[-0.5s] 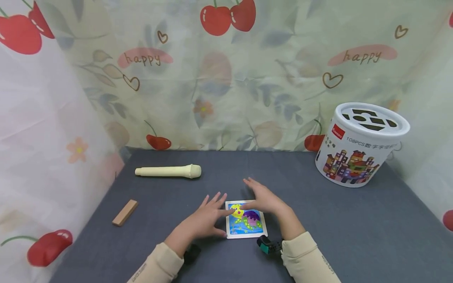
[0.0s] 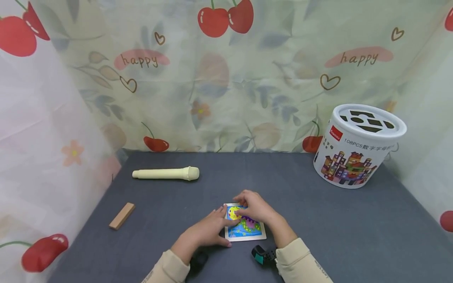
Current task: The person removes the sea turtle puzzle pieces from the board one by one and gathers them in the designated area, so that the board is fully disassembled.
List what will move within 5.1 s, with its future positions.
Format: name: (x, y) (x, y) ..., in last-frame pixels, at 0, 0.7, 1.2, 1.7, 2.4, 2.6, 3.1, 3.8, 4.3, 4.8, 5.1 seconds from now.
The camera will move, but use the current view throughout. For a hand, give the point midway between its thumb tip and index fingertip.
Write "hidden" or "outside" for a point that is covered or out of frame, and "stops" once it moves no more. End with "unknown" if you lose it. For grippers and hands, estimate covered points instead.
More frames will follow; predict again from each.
blue corner puzzle piece with yellow turtle head: (233, 211) (233, 211) (233, 211) (233, 211) (232, 211) (232, 211) (232, 210) (234, 210) (243, 206) (264, 201) (272, 202)
right hand: (233, 204) (233, 209) (233, 208) (232, 208) (231, 207) (231, 207) (232, 206) (231, 205) (242, 200) (262, 194) (269, 196)

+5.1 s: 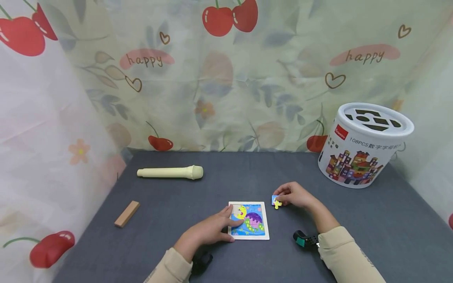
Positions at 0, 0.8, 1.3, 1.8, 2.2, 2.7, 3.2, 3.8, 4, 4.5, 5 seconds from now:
right hand: (273, 195) (275, 196) (269, 195) (248, 199) (245, 202) (245, 202) (242, 203) (243, 202) (244, 202) (244, 203) (248, 202)

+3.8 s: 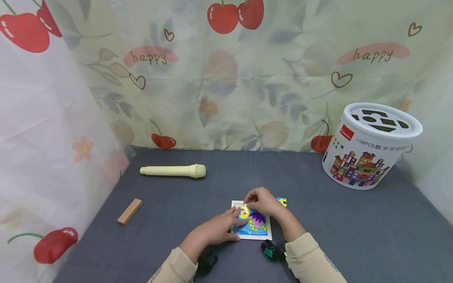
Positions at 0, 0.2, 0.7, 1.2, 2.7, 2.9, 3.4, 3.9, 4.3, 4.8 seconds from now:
yellow and blue edge puzzle piece: (248, 208) (248, 208) (249, 208) (252, 208) (288, 204) (291, 204) stops
right hand: (245, 202) (246, 202) (247, 202) (251, 202) (284, 197) (288, 197) (291, 197) stops

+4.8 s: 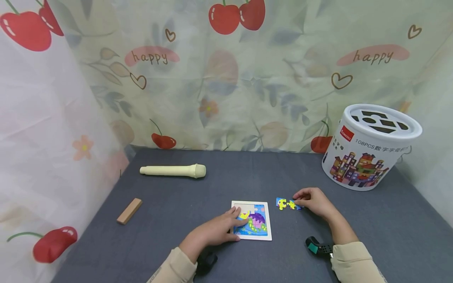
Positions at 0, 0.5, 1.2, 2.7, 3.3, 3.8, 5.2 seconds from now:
blue corner puzzle piece with pink spot: (260, 208) (260, 208) (260, 208) (259, 209) (259, 208) (259, 207) (285, 203)
right hand: (291, 198) (287, 191) (260, 197) (256, 205) (255, 204) (256, 202) (281, 197)

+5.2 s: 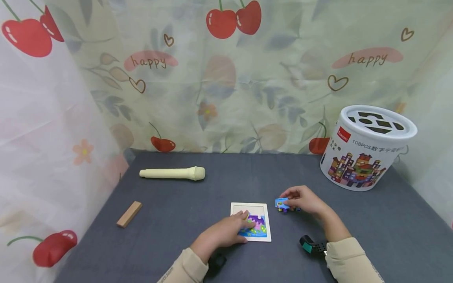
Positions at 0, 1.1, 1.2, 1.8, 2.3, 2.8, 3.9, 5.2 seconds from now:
blue corner puzzle piece with pink spot: (284, 204) (310, 204) (311, 205) stops
right hand: (280, 198) (305, 197) (306, 197) (305, 201) (305, 203) (304, 206) (290, 197) (242, 212)

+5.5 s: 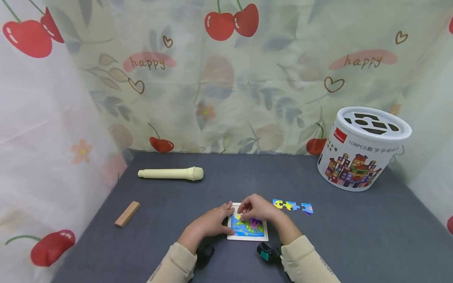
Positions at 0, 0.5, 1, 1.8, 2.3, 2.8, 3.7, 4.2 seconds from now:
blue edge puzzle piece with turtle flipper: (236, 221) (236, 221) (237, 220) (237, 219) (247, 217) (265, 214) (277, 216) (278, 216)
right hand: (239, 214) (240, 215) (240, 214) (239, 213) (249, 211) (266, 208) (277, 210) (277, 212)

